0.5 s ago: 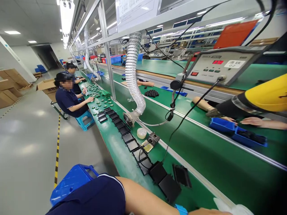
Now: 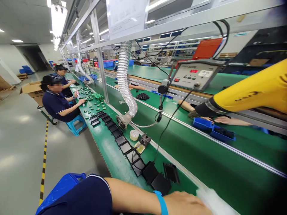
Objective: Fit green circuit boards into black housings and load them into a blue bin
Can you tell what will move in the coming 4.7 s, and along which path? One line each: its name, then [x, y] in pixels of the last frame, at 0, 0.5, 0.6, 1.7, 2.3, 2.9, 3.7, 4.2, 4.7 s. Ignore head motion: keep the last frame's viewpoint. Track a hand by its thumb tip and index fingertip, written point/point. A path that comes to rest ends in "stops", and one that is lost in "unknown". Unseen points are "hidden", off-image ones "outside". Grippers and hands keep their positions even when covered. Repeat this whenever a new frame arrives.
white wiping cloth: [214, 202] [241, 195] [170, 136] stops
black plastic housing: [150, 172] [150, 172] [151, 170] [149, 171] [150, 176] [145, 182] [156, 210] [109, 161] [99, 128]
black plastic housing: [161, 184] [161, 184] [161, 184] [161, 184] [162, 182] [159, 199] outside [113, 164] [102, 134]
black plastic housing: [171, 173] [171, 173] [171, 173] [171, 173] [171, 173] [171, 173] [171, 173] [172, 184] [122, 181]
black plastic housing: hidden outside outside [175, 202] [182, 208] [182, 208] [195, 195] [188, 203] [130, 193]
left hand: outside/[211, 212] [156, 199]/[163, 191] [153, 192]/[158, 187] [149, 176]/[150, 170] [154, 187]/[155, 181] [149, 194]/[151, 190] outside/[153, 214] [107, 166]/[106, 162] [100, 134]/[102, 133]

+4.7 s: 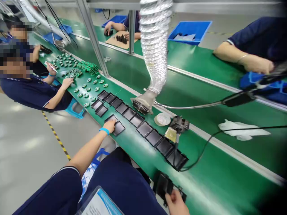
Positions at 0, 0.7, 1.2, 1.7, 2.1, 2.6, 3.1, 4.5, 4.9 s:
black plastic housing: [111, 121] [108, 114] [110, 118] stops
black plastic housing: [118, 128] [116, 120] [117, 124] stops
black plastic housing: [163, 185] [123, 126] [124, 130] stops
black plastic housing: [177, 196] [132, 133] [130, 134] [129, 136] stops
black plastic housing: outside outside outside outside outside outside outside outside [187, 197]
black plastic housing: outside outside outside outside outside outside [263, 207] [205, 205] [148, 166]
black plastic housing: outside outside outside outside outside outside outside outside [158, 178]
black plastic housing: outside outside outside outside outside outside outside outside [172, 194]
left hand: [114, 126]/[116, 123] [111, 119]/[114, 116] [121, 135]/[120, 134] [232, 198]/[227, 191] outside/[266, 203] outside outside/[259, 210] outside/[209, 208] [149, 173]/[152, 167]
right hand: [162, 185]/[164, 189] [125, 132]/[128, 131] [156, 163]/[153, 157] outside outside outside outside outside [178, 194]/[179, 191]

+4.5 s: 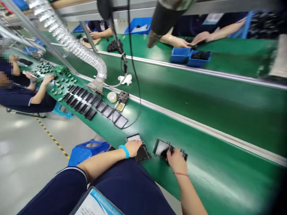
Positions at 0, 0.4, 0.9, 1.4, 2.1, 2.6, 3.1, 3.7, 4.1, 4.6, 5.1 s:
black plastic housing: [178, 155] [130, 143] [122, 132] [118, 131] [123, 121] [120, 117] [120, 117] [122, 119] [123, 118] [123, 119] hidden
black plastic housing: [134, 142] [101, 128] [99, 118] stops
black plastic housing: [142, 153] [109, 135] [107, 124] [109, 126] stops
black plastic housing: [162, 149] [121, 144] [113, 129] [109, 129] [109, 129] [109, 129] [109, 129] [109, 129] [109, 129] hidden hidden
soldering iron stand with sponge: [122, 100] [122, 100] [122, 100] [122, 100] [122, 100] [122, 100] [132, 102] [138, 102] stops
left hand: [137, 148]/[140, 145] [104, 133]/[106, 130] [100, 123]/[104, 120] [101, 123]/[104, 118] [113, 120]/[114, 123] [113, 121]/[114, 120] [108, 122]/[111, 119] [113, 122]/[113, 121] [115, 117]/[115, 119] [115, 117]/[116, 117] [63, 105]/[63, 103]
right hand: [168, 149]/[171, 150] [125, 143]/[127, 142] [119, 130]/[124, 130] [117, 129]/[120, 128] [127, 122]/[131, 116] [119, 111]/[121, 109] [146, 111]/[145, 109] [128, 120]/[130, 116] [127, 120]/[132, 116] [118, 133]/[126, 126] unknown

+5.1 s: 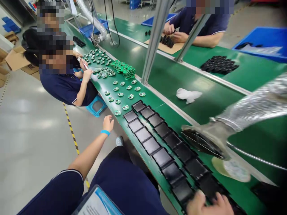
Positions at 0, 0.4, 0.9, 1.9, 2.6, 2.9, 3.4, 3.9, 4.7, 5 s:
round green circuit board: [118, 113] [118, 113] [121, 111] [140, 107] [140, 108] [141, 107] stops
left hand: [113, 120]/[113, 117] [117, 112]/[115, 114] [118, 109]/[118, 111] [127, 103]/[128, 105] [132, 109]/[133, 111] [136, 112]/[140, 108] stops

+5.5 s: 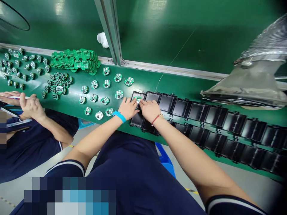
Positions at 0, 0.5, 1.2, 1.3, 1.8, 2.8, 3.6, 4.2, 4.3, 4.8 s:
round green circuit board: hidden hidden [123, 112] [123, 112] [123, 112] [123, 112] [122, 111] [143, 124] [146, 126] [150, 102]
left hand: [139, 110]/[137, 102] [138, 111]/[138, 102] [120, 122]/[121, 121] [123, 119]/[123, 120] [123, 116]/[123, 118] [122, 115]/[122, 117] [122, 115]/[122, 117] [137, 121]/[138, 124] [138, 122]/[141, 124] [137, 111]/[140, 111]
right hand: [142, 106]/[140, 102] [142, 106]/[139, 103] [128, 121]/[127, 116] [129, 119]/[130, 114] [134, 119]/[134, 114] [129, 113]/[128, 117] [129, 112]/[128, 114] [142, 123]/[142, 124] [144, 124]/[144, 125] [153, 99]/[153, 99]

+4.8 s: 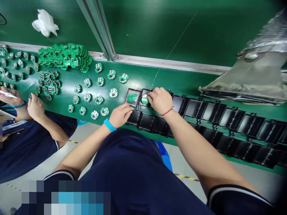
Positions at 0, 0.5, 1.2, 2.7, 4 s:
left hand: [131, 111]/[135, 110] [141, 111]/[142, 106] [148, 113]/[146, 100] stops
right hand: [148, 96]/[148, 96] [148, 96]/[148, 96] [148, 97]/[148, 96] [150, 110]/[147, 103] [149, 108]/[147, 105]

